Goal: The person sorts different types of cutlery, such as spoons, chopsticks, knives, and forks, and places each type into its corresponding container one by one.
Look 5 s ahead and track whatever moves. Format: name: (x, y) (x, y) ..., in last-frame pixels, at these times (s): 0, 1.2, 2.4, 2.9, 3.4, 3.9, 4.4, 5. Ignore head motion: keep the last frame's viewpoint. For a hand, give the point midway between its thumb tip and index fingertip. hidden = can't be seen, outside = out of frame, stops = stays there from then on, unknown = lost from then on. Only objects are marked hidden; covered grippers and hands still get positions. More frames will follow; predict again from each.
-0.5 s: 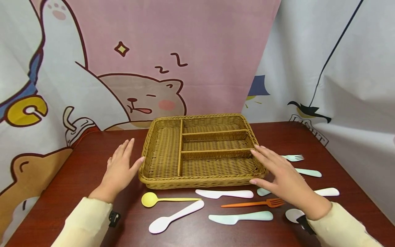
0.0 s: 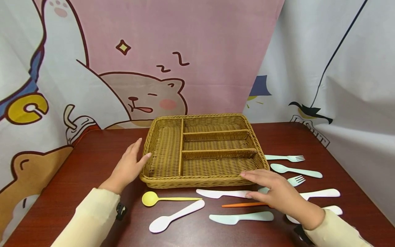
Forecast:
orange plastic fork: (251, 204) (251, 204) (248, 202) (246, 190) (240, 168) (227, 158) (216, 158) (215, 162)
right hand: (247, 186) (252, 203) (255, 204) (253, 192) (245, 171) (232, 160) (221, 160) (218, 163)

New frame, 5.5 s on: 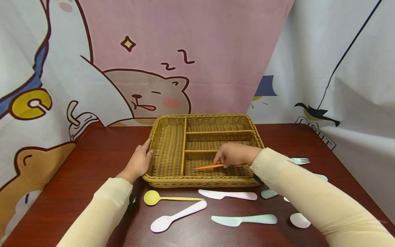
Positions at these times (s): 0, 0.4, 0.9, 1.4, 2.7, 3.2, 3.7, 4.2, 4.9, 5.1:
orange plastic fork: (220, 165) (220, 169) (220, 175) stops
mint green plastic fork: (270, 193) (270, 193) (270, 193) (270, 193) (270, 193) (270, 193) (270, 193) (270, 193) (284, 191) (284, 191)
right hand: (223, 166) (223, 169) (224, 170) (222, 166) (264, 154) (277, 162) (285, 171) (283, 180) (284, 191) (284, 192)

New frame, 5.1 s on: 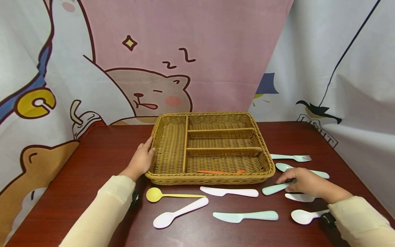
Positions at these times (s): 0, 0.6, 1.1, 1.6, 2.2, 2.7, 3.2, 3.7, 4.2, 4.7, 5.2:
mint green plastic fork: (284, 187) (284, 186) (289, 183) (286, 168) (267, 154) (248, 145) (231, 143) (224, 147) (219, 156) (217, 162) (217, 166)
right hand: (285, 189) (286, 190) (289, 186) (286, 170) (267, 156) (248, 147) (232, 145) (225, 149) (220, 158) (219, 164) (219, 169)

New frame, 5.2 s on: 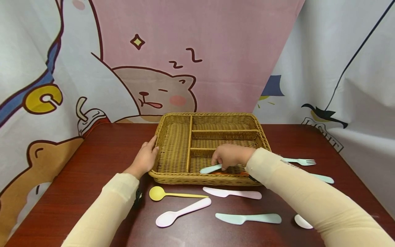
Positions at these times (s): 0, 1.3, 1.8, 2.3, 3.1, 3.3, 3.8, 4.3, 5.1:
mint green plastic fork: (220, 167) (227, 172) stops
right hand: (222, 170) (227, 152) (247, 138) (268, 135) (282, 144) (285, 149) (288, 157) (287, 160) (288, 160)

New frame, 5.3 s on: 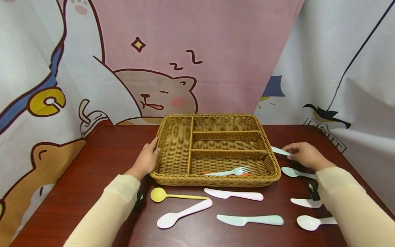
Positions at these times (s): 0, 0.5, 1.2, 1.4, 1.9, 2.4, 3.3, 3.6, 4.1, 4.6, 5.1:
mint green plastic fork: (288, 154) (296, 138) (275, 135) (270, 136) (257, 141) (245, 149) (231, 159) (230, 161) (228, 167) (228, 168) (232, 168)
right hand: (291, 156) (297, 138) (274, 135) (269, 136) (257, 142) (245, 149) (231, 161) (230, 163) (229, 169) (228, 169) (229, 159)

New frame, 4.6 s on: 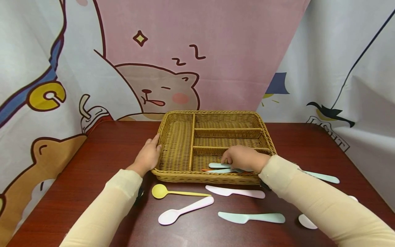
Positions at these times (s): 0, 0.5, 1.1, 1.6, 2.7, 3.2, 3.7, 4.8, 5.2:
right hand: (230, 167) (231, 157) (241, 151) (247, 158) (231, 188) (217, 197) (205, 203) (193, 210) (194, 211)

